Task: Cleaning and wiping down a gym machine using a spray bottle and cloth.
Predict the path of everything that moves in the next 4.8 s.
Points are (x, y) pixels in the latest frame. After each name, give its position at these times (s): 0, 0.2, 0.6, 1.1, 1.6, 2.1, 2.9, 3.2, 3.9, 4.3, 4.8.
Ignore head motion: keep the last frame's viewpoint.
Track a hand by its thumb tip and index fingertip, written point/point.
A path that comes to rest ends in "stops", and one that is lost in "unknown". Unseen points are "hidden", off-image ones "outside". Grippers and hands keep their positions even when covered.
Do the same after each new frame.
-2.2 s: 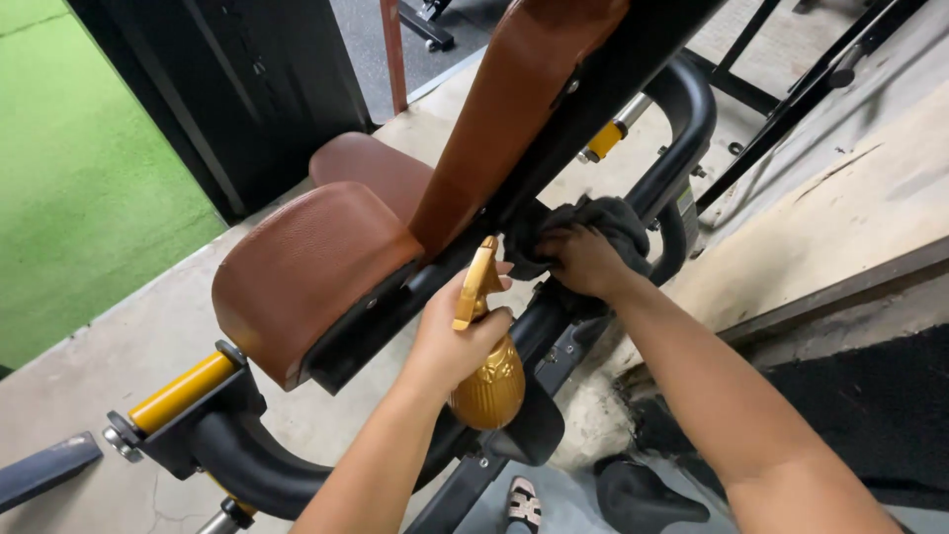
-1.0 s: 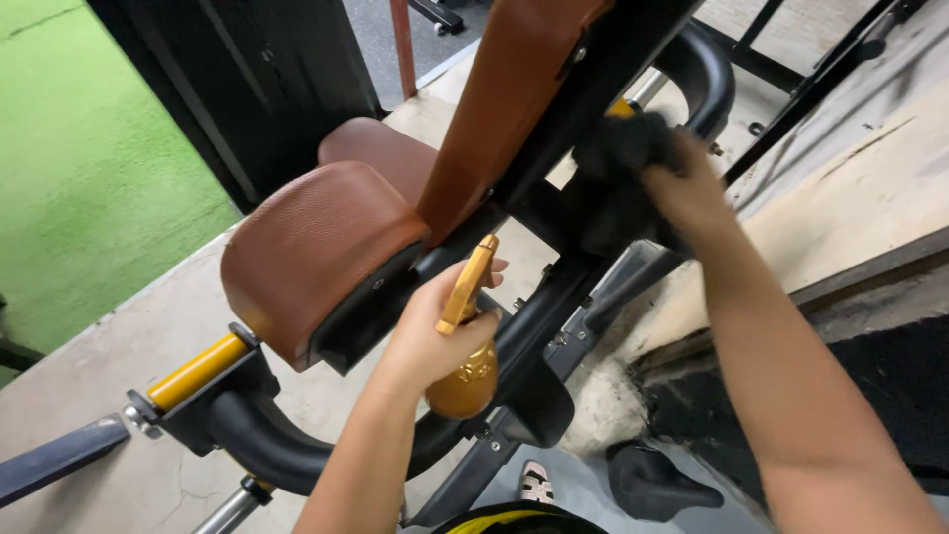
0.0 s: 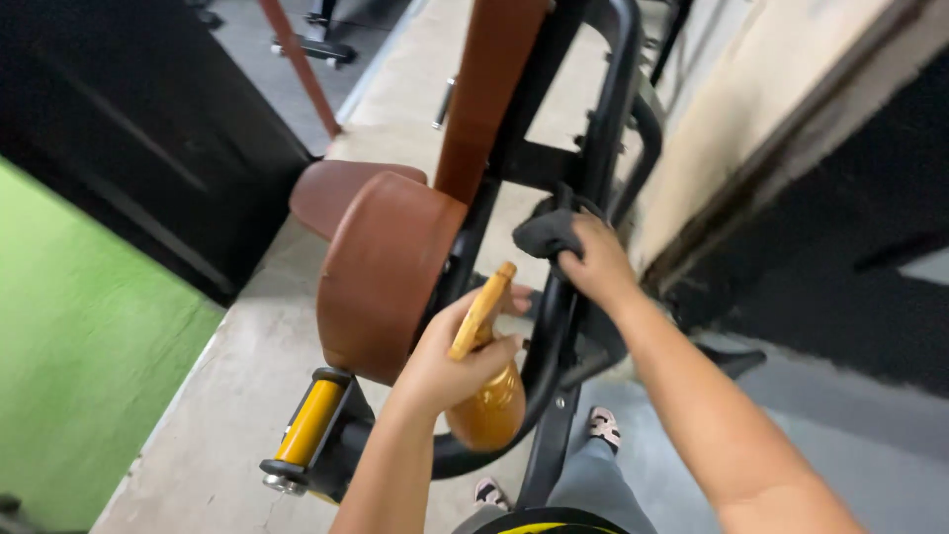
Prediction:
gold spray bottle: (483, 374) (498, 376) (501, 401) (534, 432) (533, 400) (528, 400) (508, 397) (521, 397) (545, 382) (570, 419) (606, 441)
dark gray cloth: (552, 233) (563, 310) (553, 277) (565, 318) (572, 248) (591, 275) (679, 352) (634, 312) (615, 276) (597, 296) (619, 342)
left hand: (516, 342)/(524, 291) (522, 345)/(524, 292) (524, 363)/(529, 314) (552, 389)/(551, 339) (548, 360)/(555, 322) (547, 355)/(567, 326) (558, 359)/(560, 349) (568, 351)/(567, 352) (561, 338)/(569, 300) (598, 384)/(601, 343) (623, 423)/(619, 392)
right hand: (565, 257)/(565, 222) (555, 350)/(553, 311) (568, 318)/(567, 270) (549, 410)/(545, 367) (558, 296)/(571, 260) (581, 311)/(601, 294) (726, 353)/(691, 330) (672, 302)/(637, 291) (598, 287)/(600, 276) (586, 332)/(600, 301) (626, 333)/(620, 329)

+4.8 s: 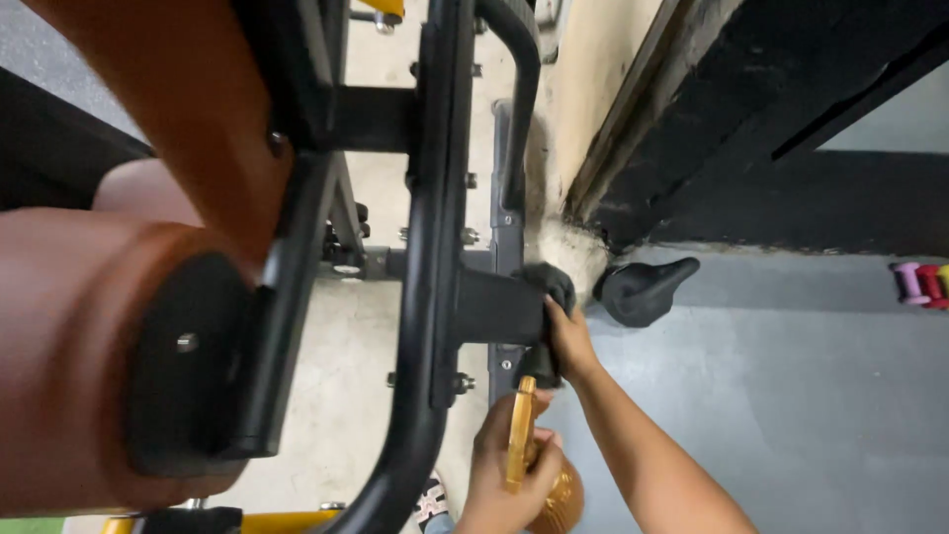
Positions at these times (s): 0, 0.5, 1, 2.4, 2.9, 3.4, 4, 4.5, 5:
gold spray bottle: (537, 467) (519, 412) (522, 409) (519, 383) (518, 378) (520, 374) (513, 379) (493, 399) (483, 402)
dark gray cloth: (546, 309) (528, 283) (530, 323) (504, 317) (523, 325) (515, 317) (517, 344) (507, 405) (502, 384)
left hand: (553, 438)/(543, 399) (528, 392)/(513, 368) (527, 397)/(520, 371) (525, 381)/(518, 351) (527, 374)/(515, 347) (528, 370)/(528, 355) (524, 379)/(521, 364) (498, 400)/(498, 378) (489, 400)/(487, 377)
right hand: (550, 298)/(545, 292) (541, 295)/(531, 286) (534, 321)/(524, 320) (510, 329)/(501, 329) (526, 327)/(524, 321) (513, 337)/(516, 321) (509, 361)/(519, 340) (491, 441)/(491, 422) (489, 394)/(482, 388)

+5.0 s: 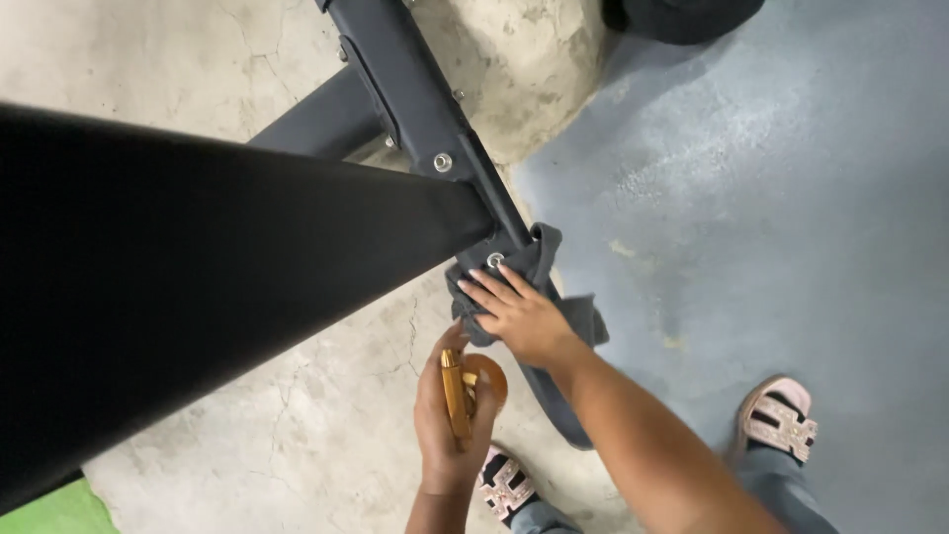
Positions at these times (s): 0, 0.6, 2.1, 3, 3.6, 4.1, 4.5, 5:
gold spray bottle: (467, 390) (518, 452) (508, 492) (511, 486) outside hidden hidden hidden
dark gray cloth: (519, 294) (582, 365) (540, 297) (529, 302) (642, 453) outside hidden hidden
left hand: (482, 377)/(452, 331) (540, 431)/(482, 393) (524, 475)/(495, 443) (522, 468)/(495, 438) outside/(499, 511) unknown
right hand: (503, 327)/(487, 321) (573, 436)/(558, 434) (543, 305)/(545, 269) (524, 320)/(529, 280) (673, 471)/(657, 441) outside unknown

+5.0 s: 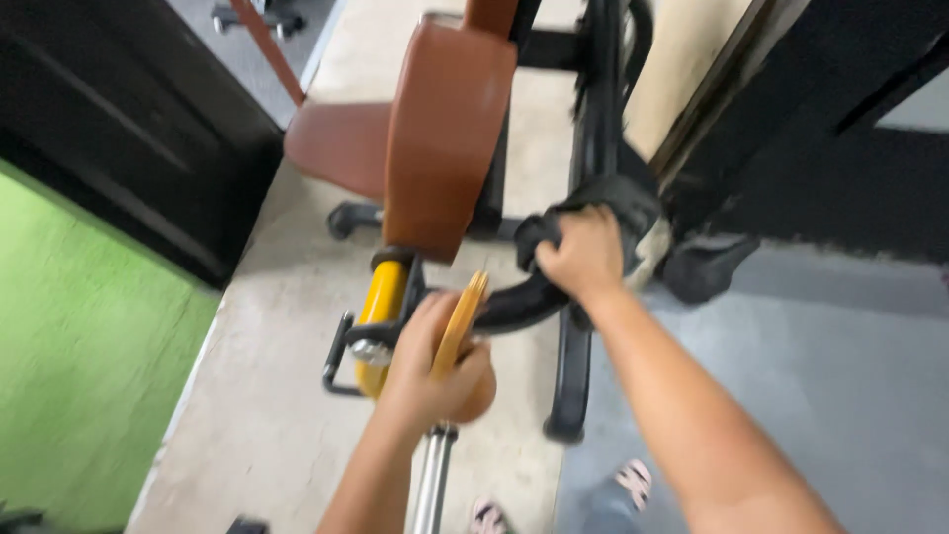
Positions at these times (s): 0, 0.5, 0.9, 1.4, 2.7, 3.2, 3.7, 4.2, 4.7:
gold spray bottle: (466, 356) (432, 347) (434, 346) (440, 348) (433, 349) (405, 340) (318, 316) (350, 303) (358, 234)
dark gray cloth: (593, 215) (580, 220) (580, 219) (565, 261) (536, 245) (529, 281) (515, 410) (481, 326) (575, 300)
left hand: (483, 345)/(480, 298) (449, 332)/(465, 282) (452, 333)/(473, 290) (471, 327)/(485, 287) (460, 329)/(487, 292) (427, 330)/(454, 293) (355, 315)/(388, 303) (392, 310)/(427, 295) (393, 226)/(428, 215)
right hand: (544, 243)/(555, 228) (553, 245)/(558, 230) (556, 251)/(564, 240) (513, 281)/(522, 259) (494, 276)/(532, 256) (501, 290)/(540, 280) (541, 426)/(574, 408) (518, 332)/(516, 305) (556, 298)/(596, 273)

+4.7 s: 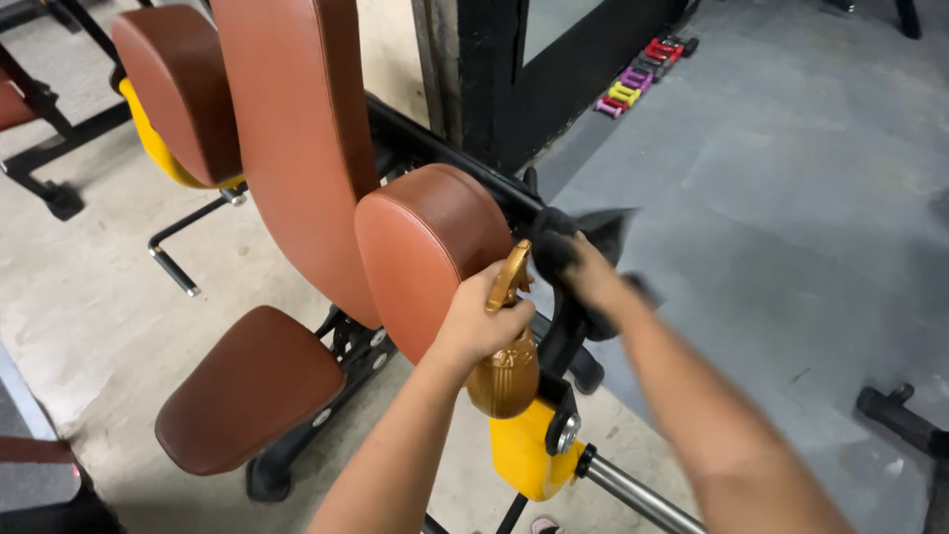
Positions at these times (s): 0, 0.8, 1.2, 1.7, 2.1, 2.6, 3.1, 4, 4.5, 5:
gold spray bottle: (504, 344) (514, 350) (523, 344) (525, 344) (519, 347) (509, 350) (505, 348) (459, 439) (481, 471) (495, 533)
dark gray cloth: (578, 260) (570, 264) (544, 227) (578, 318) (578, 334) (586, 302) (592, 375) (552, 358) (565, 418) (553, 369)
left hand: (530, 305)/(527, 281) (538, 310)/(525, 283) (544, 303)/(526, 271) (548, 297)/(532, 273) (546, 299)/(533, 274) (536, 307)/(524, 285) (531, 308)/(524, 282) (477, 407)/(484, 370) (492, 436)/(489, 396) (509, 493)/(500, 436)
right hand: (569, 271)/(569, 235) (555, 262)/(537, 238) (548, 285)/(549, 274) (557, 348)/(539, 319) (561, 365)/(553, 335) (587, 264)/(583, 255) (581, 357)/(581, 343) (524, 377)/(522, 349) (577, 409)/(593, 394) (542, 385)/(564, 344)

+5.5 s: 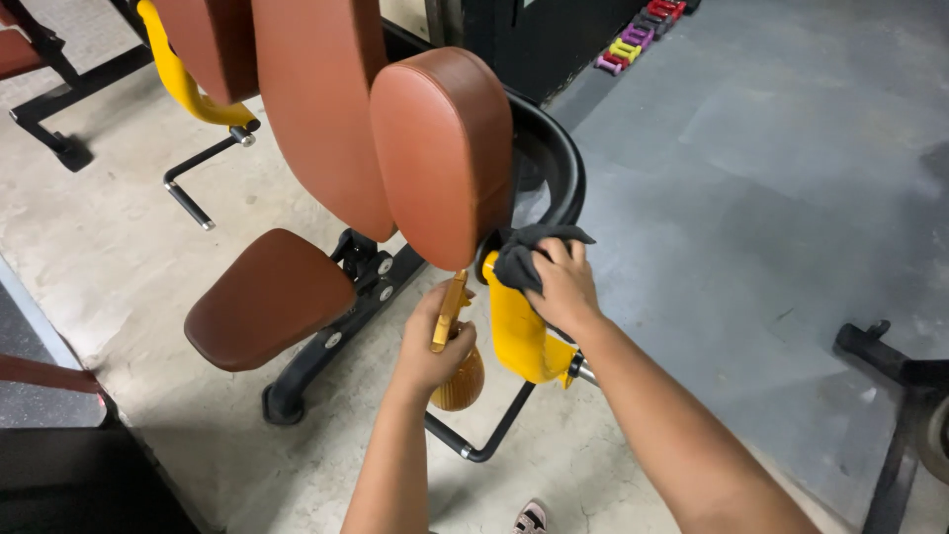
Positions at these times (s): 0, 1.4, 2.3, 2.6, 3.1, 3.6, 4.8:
gold spray bottle: (455, 356) (433, 241) (457, 298) (489, 317) (496, 337) (522, 362) (537, 367)
dark gray cloth: (534, 252) (543, 333) (559, 274) (573, 328) (538, 344) (550, 341) (587, 344)
left hand: (470, 326)/(463, 281) (448, 241)/(469, 216) (474, 299)/(494, 272) (505, 317)/(522, 289) (511, 338)/(522, 308) (533, 366)/(545, 342) (549, 367)/(550, 336)
right hand: (528, 290)/(523, 255) (548, 351)/(567, 344) (572, 273)/(584, 266) (608, 330)/(600, 317) (525, 343)/(524, 337) (546, 360)/(551, 346) (577, 358)/(588, 341)

